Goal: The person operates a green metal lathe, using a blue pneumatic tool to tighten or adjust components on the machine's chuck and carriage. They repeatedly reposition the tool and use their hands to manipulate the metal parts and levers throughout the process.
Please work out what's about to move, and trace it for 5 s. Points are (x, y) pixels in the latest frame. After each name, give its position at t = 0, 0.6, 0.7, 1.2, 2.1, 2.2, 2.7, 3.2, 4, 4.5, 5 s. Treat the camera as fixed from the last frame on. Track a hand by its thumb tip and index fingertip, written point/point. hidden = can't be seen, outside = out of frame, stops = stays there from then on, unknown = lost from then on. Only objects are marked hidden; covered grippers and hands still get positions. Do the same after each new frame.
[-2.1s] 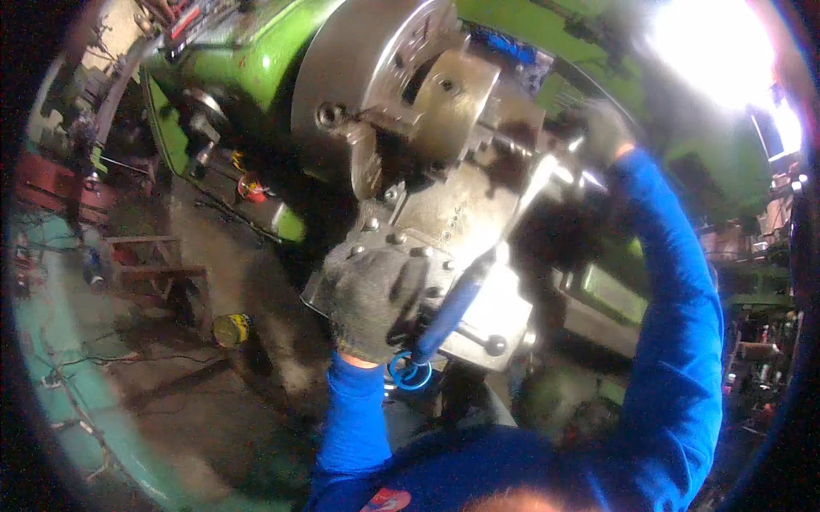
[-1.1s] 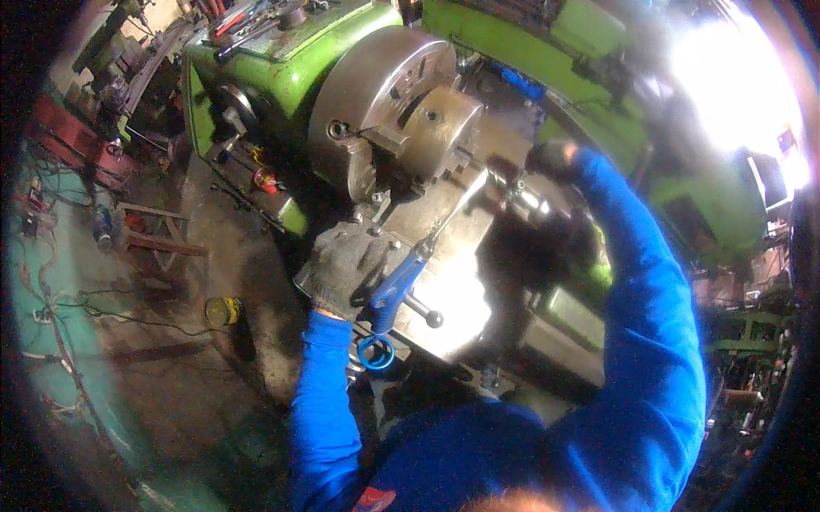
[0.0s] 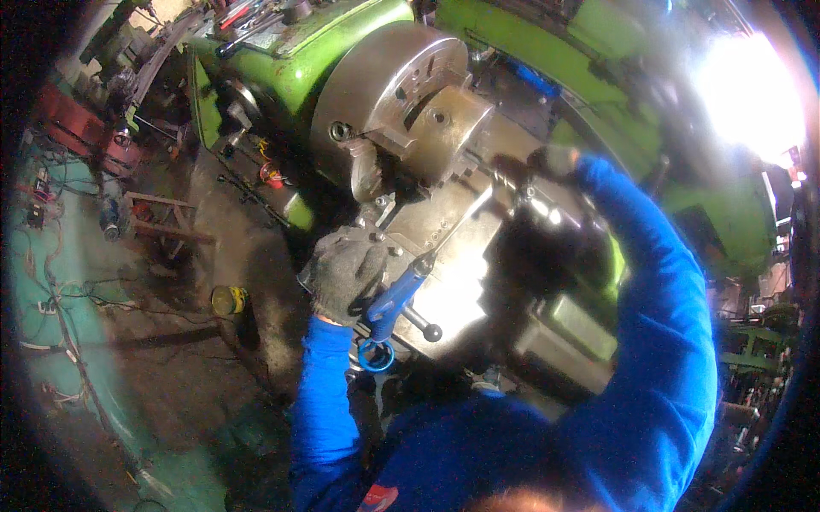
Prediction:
left hand: (385, 248)/(382, 248) (377, 265)/(375, 261) (379, 263)/(375, 259) (380, 261)/(381, 258) (378, 264)/(375, 263) (371, 258)/(369, 258) (370, 268)/(368, 268) (371, 263)/(368, 262) (372, 267)/(369, 261) (362, 271)/(363, 269) (372, 252)/(369, 244)
right hand: (539, 176)/(531, 167) (534, 162)/(533, 167) (533, 161)/(532, 167) (534, 168)/(538, 173) (538, 160)/(538, 171) (538, 162)/(540, 165) (537, 177)/(536, 166) (538, 172)/(538, 167) (532, 180)/(529, 171) (524, 176)/(519, 171) (541, 173)/(533, 166)

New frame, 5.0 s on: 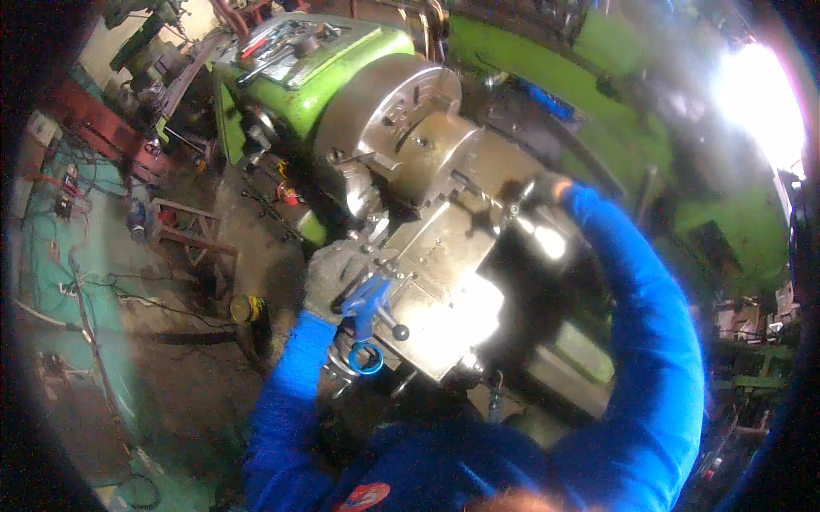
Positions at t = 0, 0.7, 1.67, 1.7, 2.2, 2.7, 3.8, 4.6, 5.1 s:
long steel hex key: (524, 195) hidden (547, 442) (551, 444) (567, 416) (578, 382) (534, 195) stops
left hand: (363, 262)/(363, 255) (380, 249)/(377, 246) (545, 457)/(547, 443) (547, 457)/(548, 444) (547, 422)/(546, 414) (553, 386)/(552, 381) (452, 337)/(445, 333) (444, 344)/(434, 340) (449, 339)/(441, 327)
right hand: (542, 194)/(535, 187) (562, 370)/(558, 365) (543, 440)/(551, 416) (545, 441)/(553, 416) (574, 434)/(575, 417) (582, 386)/(577, 379) (550, 195)/(537, 191) stops

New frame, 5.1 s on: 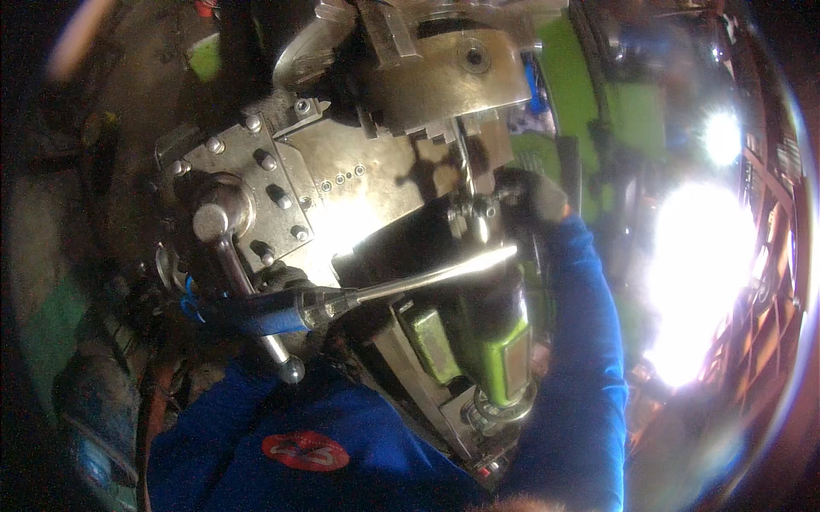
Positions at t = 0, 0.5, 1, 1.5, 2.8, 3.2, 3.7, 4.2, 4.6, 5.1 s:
long steel hex key: (502, 193) (502, 191) (503, 190) (504, 189) (515, 316) (533, 316) (528, 310) (536, 317) (528, 360) (361, 247)
left hand: (318, 303)/(315, 286) (325, 309)/(321, 292) (324, 312)/(320, 295) (323, 307)/(320, 292) (314, 269)/(301, 263) (391, 267)/(383, 239) (429, 169)/(435, 158) (368, 261)/(361, 229) (330, 315)/(334, 283) (316, 285)/(314, 267)
right hand: (508, 200)/(499, 181) (507, 196)/(502, 184) (485, 201)/(487, 191) (505, 174)/(503, 182) (515, 319)/(521, 318) (534, 324)/(531, 316) (523, 316)/(523, 316) (533, 323)/(542, 322) (520, 366)/(530, 350) (420, 225)/(397, 223)

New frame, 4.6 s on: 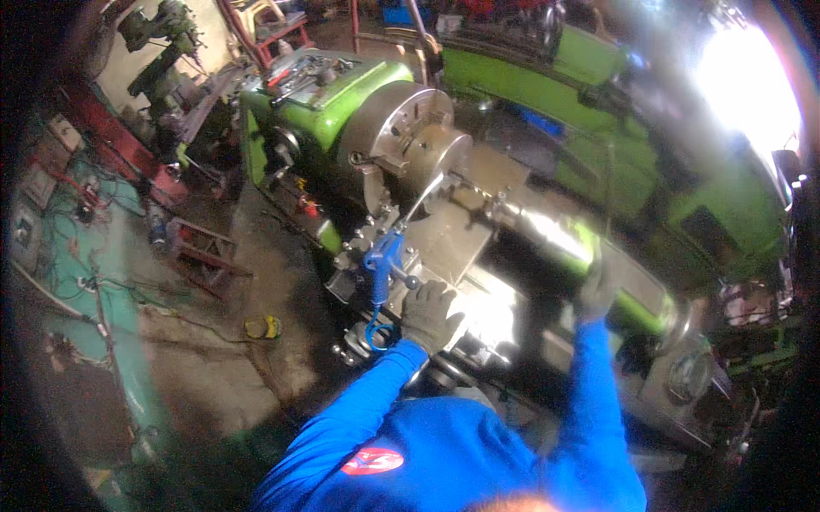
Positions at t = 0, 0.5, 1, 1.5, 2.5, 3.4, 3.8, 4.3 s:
long steel hex key: (597, 250) (463, 272) (460, 268) (463, 264) (487, 226) (482, 225) (482, 221) (483, 227)
left hand: (462, 316)/(454, 293) (447, 304)/(440, 293) (445, 306)/(438, 298) (442, 305)/(434, 299) (451, 303)/(445, 294) stops
right hand: (593, 257)/(594, 243) (487, 239)/(475, 247) (482, 223)/(474, 229) (478, 239)/(473, 242) (484, 245)/(487, 237) (472, 241)/(473, 245) (471, 239)/(470, 240) (475, 246)/(471, 245)

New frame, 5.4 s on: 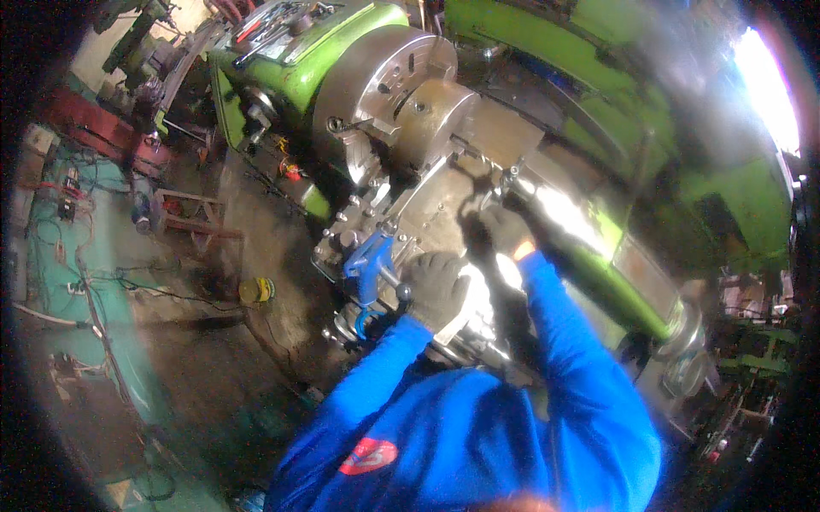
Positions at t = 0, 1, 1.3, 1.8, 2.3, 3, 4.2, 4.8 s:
long steel hex key: (500, 195) (491, 193) (494, 191) (497, 198) (495, 198) (493, 198) (517, 195) (497, 194)
left hand: (467, 276)/(460, 261) (486, 206)/(479, 208) (492, 200)/(485, 197) (494, 218)/(488, 209) (491, 208)/(488, 197) (487, 206)/(481, 193) (509, 187)/(510, 188) (488, 191)/(492, 188)
right hand: (483, 213)/(486, 215) (497, 230)/(498, 231) (501, 231)/(498, 235) (503, 233)/(504, 232) (495, 223)/(490, 212) (490, 224)/(484, 214) (502, 229)/(510, 216) (486, 215)/(494, 214)

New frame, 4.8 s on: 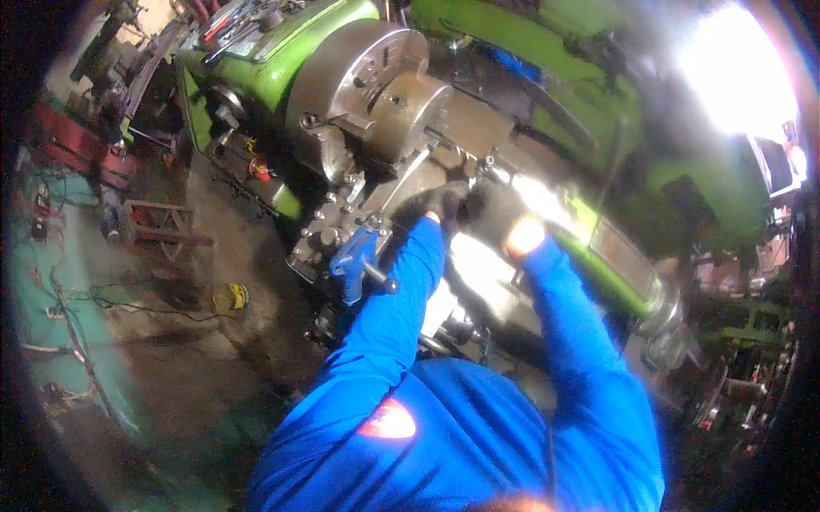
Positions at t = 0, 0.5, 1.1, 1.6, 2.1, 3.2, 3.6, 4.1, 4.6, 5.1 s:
long steel hex key: (471, 186) (489, 265) (508, 273) (492, 257) (473, 267) (423, 196) (425, 215) (430, 207) (480, 216) (475, 199)
left hand: (462, 183)/(464, 179) (473, 212)/(468, 204) (461, 175)/(467, 188) (460, 167)/(465, 185) (457, 183)/(460, 192) (453, 265)/(441, 264) (449, 270)/(436, 268) (455, 264)/(441, 263) (444, 269)/(431, 273) (450, 265)/(434, 266)
right hand: (465, 206)/(472, 205) (491, 271)/(488, 257) (514, 280)/(514, 269) (494, 251)/(489, 250) (490, 229)/(484, 224) (441, 194)/(440, 199) (432, 199)/(438, 189) (444, 192)/(450, 191) (476, 211)/(471, 218) (481, 210)/(482, 216)

